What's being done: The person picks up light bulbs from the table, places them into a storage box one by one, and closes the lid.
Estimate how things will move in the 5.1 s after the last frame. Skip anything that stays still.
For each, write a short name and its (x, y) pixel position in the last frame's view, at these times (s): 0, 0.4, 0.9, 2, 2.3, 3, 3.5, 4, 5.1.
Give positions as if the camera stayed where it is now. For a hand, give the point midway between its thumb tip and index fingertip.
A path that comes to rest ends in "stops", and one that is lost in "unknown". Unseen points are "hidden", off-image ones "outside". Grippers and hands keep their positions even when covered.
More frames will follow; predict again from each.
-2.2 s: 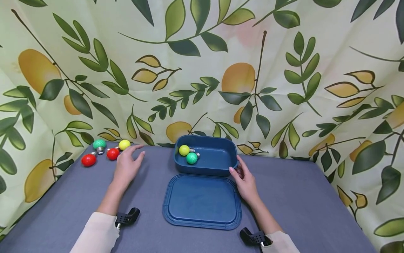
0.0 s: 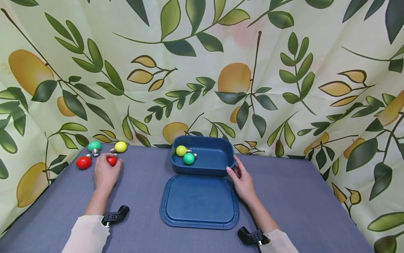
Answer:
red light bulb: (112, 161) (115, 162) (118, 162) (123, 162) (124, 162) (133, 164) (137, 163) (143, 162) (160, 153)
left hand: (115, 159) (118, 162) (122, 160) (128, 160) (130, 159) (138, 157) (142, 156) (148, 154) (164, 146)

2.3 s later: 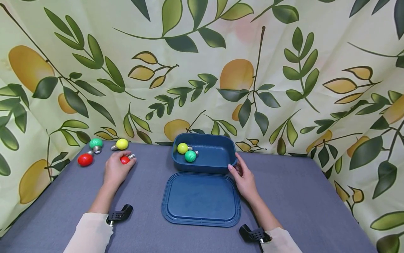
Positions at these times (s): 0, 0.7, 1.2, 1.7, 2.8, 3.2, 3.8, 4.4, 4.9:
red light bulb: (126, 160) (134, 161) (138, 161) (144, 160) (161, 151) (175, 146) (183, 140) (195, 141) (198, 145)
left hand: (132, 156) (139, 155) (143, 153) (149, 151) (166, 144) (180, 140) (189, 135) (198, 135) (199, 139)

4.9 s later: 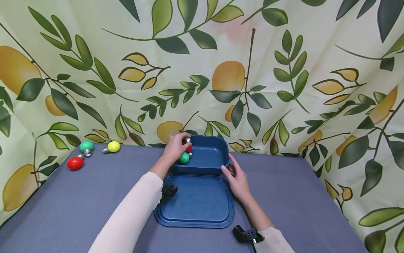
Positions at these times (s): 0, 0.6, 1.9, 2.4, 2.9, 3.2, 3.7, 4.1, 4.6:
red light bulb: (189, 147) (189, 148) (191, 149) (219, 159) stops
left hand: (192, 140) (192, 143) (194, 145) (195, 146) (191, 141) (186, 140) (168, 145) (141, 149) (100, 146)

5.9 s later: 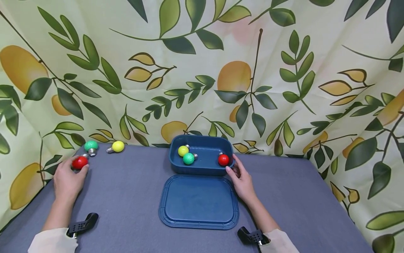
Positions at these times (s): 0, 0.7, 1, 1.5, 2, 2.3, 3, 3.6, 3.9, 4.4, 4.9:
red light bulb: (80, 162) (81, 164) (85, 164) (87, 166) (97, 165) (105, 165) (111, 167) (114, 166) (115, 163) (127, 160) (147, 155)
left hand: (78, 162) (79, 166) (82, 165) (87, 165) (99, 164) (107, 164) (118, 167) (121, 165) (124, 160) (136, 154) (154, 150)

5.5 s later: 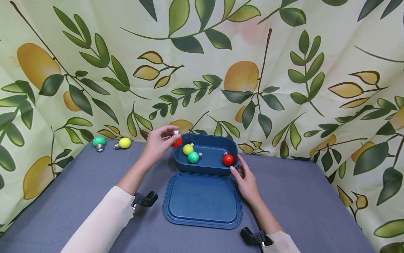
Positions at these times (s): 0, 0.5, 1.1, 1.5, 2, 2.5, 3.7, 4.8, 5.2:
red light bulb: (176, 140) (192, 139) (202, 141) (201, 146) (199, 148) (199, 149) (199, 148) (198, 153) (195, 151)
left hand: (180, 133) (199, 133) (207, 135) (206, 140) (205, 142) (205, 143) (205, 147) (205, 145) (201, 142)

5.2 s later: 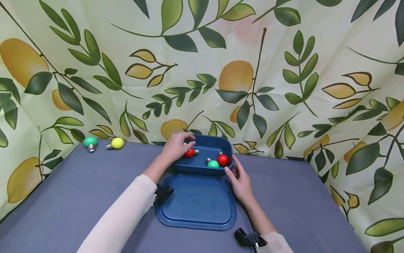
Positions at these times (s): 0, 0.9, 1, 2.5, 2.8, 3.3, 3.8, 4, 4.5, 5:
yellow light bulb: (117, 143) (117, 143) (117, 143) (123, 146) (128, 148) (135, 149) (153, 147) (163, 147) (185, 150) (194, 153)
left hand: (196, 142) (153, 140) (149, 140) (126, 144) (132, 146) (139, 148) (158, 147) (168, 147) (191, 150) (200, 153)

